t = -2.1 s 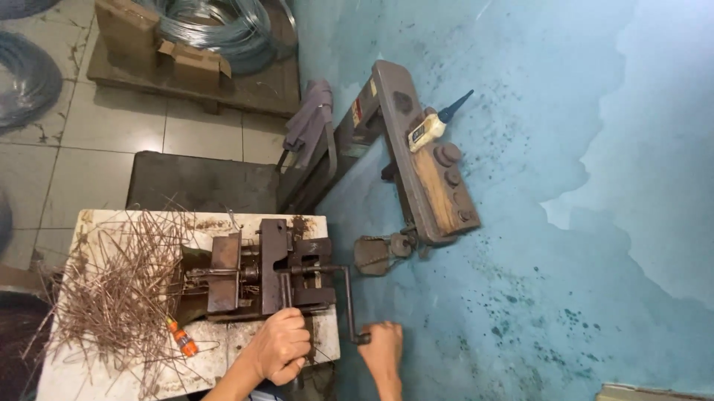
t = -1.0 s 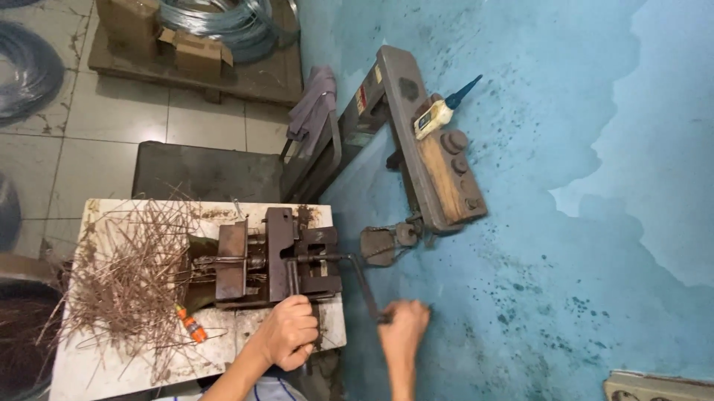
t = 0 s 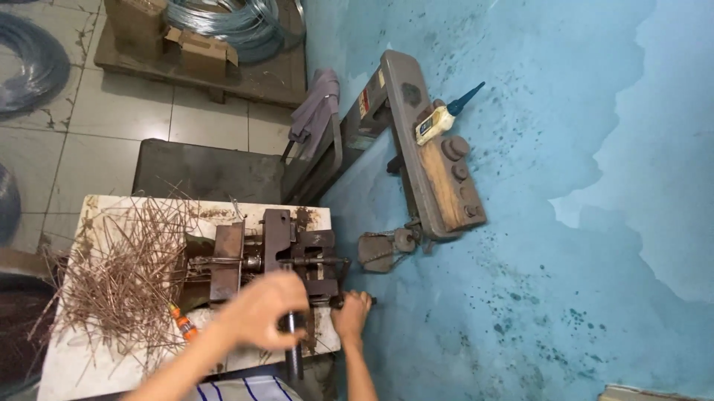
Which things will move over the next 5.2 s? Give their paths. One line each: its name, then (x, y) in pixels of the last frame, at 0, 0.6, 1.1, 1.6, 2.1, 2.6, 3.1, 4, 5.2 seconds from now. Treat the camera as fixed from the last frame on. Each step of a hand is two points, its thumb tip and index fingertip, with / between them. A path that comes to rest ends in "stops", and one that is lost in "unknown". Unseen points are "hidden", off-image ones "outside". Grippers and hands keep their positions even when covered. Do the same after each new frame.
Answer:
hinged metal clamp lever with black handle: (286, 270) (288, 276) (291, 265) (282, 161) (276, 149) stops
left hand: (303, 327)/(299, 317) (260, 288)/(278, 257) (265, 284)/(279, 249) (261, 194)/(260, 185) (261, 183)/(254, 178) (251, 226)/(235, 219) (252, 223)/(231, 218) (258, 236)/(245, 215) (254, 238)/(233, 210)
right hand: (339, 308)/(339, 299) (338, 299)/(339, 297) (336, 300)/(338, 296) (337, 297)/(344, 278) (347, 252)/(350, 254) (346, 251)/(348, 261) (344, 250)/(339, 256) (350, 246)/(341, 256) (360, 248)/(351, 253)

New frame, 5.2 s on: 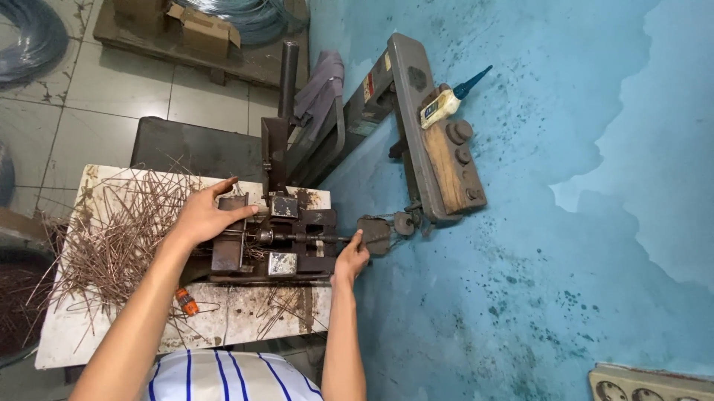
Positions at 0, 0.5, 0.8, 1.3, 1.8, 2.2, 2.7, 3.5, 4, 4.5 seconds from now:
thin copper wire piece: hidden hidden hidden hidden hidden hidden hidden (147, 205) (228, 231) (240, 234)
left hand: (260, 211)/(238, 183) (255, 210)/(231, 182) (256, 211)/(227, 187) (255, 208)/(227, 196) (255, 207)/(225, 197) (193, 193)/(181, 196) (148, 261)/(150, 241) (157, 220)/(159, 204) (207, 230)/(195, 206) (210, 242)/(208, 216)
right hand: (361, 229)/(352, 235) (364, 232)/(346, 245) (366, 230)/(360, 235) (304, 228)/(311, 223) (263, 245)/(260, 246) (261, 253)/(257, 241) (263, 245)/(263, 231) (224, 250)/(228, 215) (257, 243)/(245, 233) (265, 239)/(261, 237)

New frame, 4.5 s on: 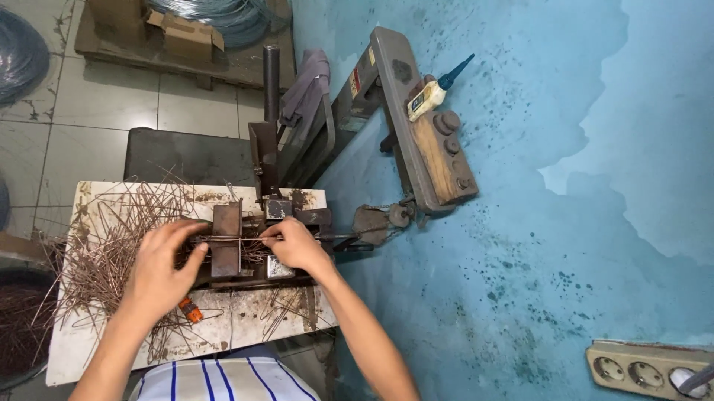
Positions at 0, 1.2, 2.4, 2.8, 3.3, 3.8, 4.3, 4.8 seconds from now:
left hand: (207, 249)/(203, 224) (228, 274)/(239, 240) (255, 276)/(242, 234) (249, 277)/(252, 241) (241, 270)/(250, 241) (243, 278)/(250, 244) (248, 275)/(248, 245) (254, 276)/(237, 224)
right hand: (262, 242)/(258, 240) (269, 257)/(252, 247) (297, 248)/(308, 235) (337, 227)/(363, 227) (334, 228)/(347, 231) (343, 226)/(346, 235) stops

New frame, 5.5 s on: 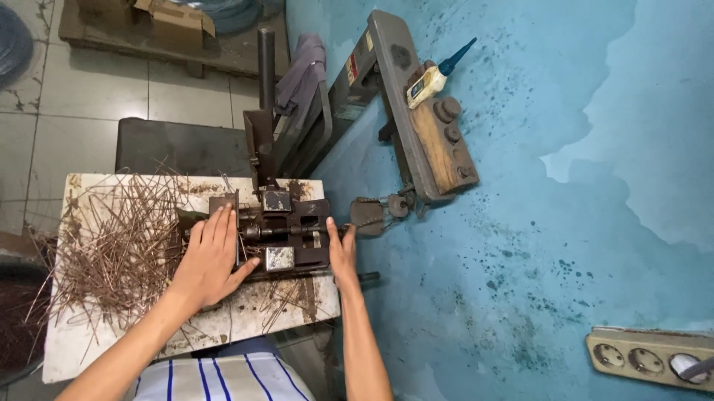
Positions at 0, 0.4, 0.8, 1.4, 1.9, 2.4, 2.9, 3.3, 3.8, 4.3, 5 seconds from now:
right hand: (331, 221)/(348, 228) (329, 221)/(345, 228) (330, 217)/(346, 226) (330, 219)/(346, 227) (329, 222)/(342, 229) (327, 222)/(344, 227) (327, 217)/(345, 224) (330, 219)/(349, 223) (322, 219)/(351, 226) (315, 229)/(345, 231) (315, 226)/(340, 220)

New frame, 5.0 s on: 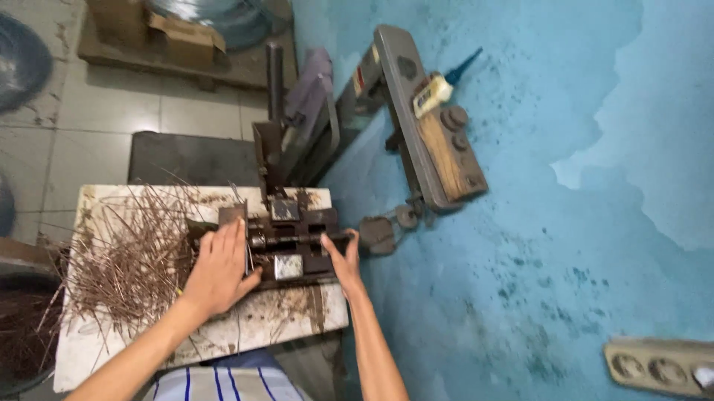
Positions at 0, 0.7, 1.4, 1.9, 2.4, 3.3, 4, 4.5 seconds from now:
metal hand crank with shaft: (339, 238) (339, 242) (340, 243) (344, 240) (346, 242) (353, 233) (345, 245) (350, 246)
hinged metal clamp lever with black handle: (272, 127) (268, 129) (292, 249) (288, 257) (289, 253) stops
left hand: (267, 271)/(243, 224) (237, 128)/(237, 141) (277, 283)/(290, 233) (274, 306)/(307, 243) (318, 348)/(307, 334) (318, 344)/(308, 336) stops
right hand: (322, 234)/(347, 228) (326, 236)/(354, 238) (326, 234)/(356, 239) (354, 242)/(350, 241) (342, 288)/(341, 280) (392, 184)/(393, 196) (330, 272)/(343, 256) (348, 316)/(363, 314)

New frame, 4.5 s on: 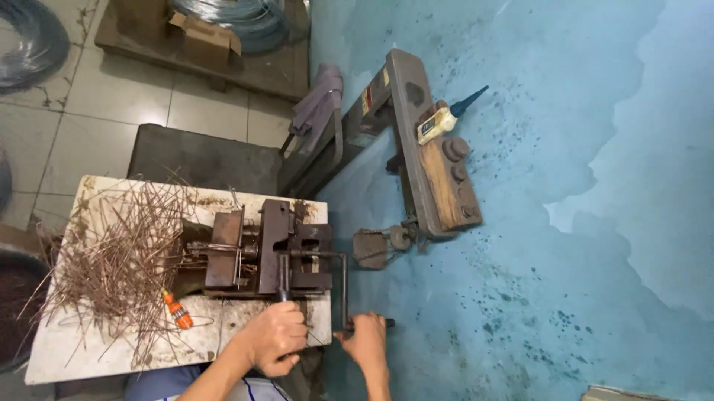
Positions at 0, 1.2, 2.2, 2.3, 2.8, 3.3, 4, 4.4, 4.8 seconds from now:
metal hand crank with shaft: (344, 264) (340, 263) (342, 258) (344, 260) (350, 265) (348, 249) (344, 266) (358, 258) (347, 248)
right hand: (335, 334)/(350, 333) (328, 304)/(335, 299) (337, 242)/(336, 229) (341, 271)/(338, 274) (388, 299)/(384, 296) (370, 200)/(370, 195) (341, 325)/(339, 324) (392, 254)/(390, 250) (355, 206)/(359, 200)

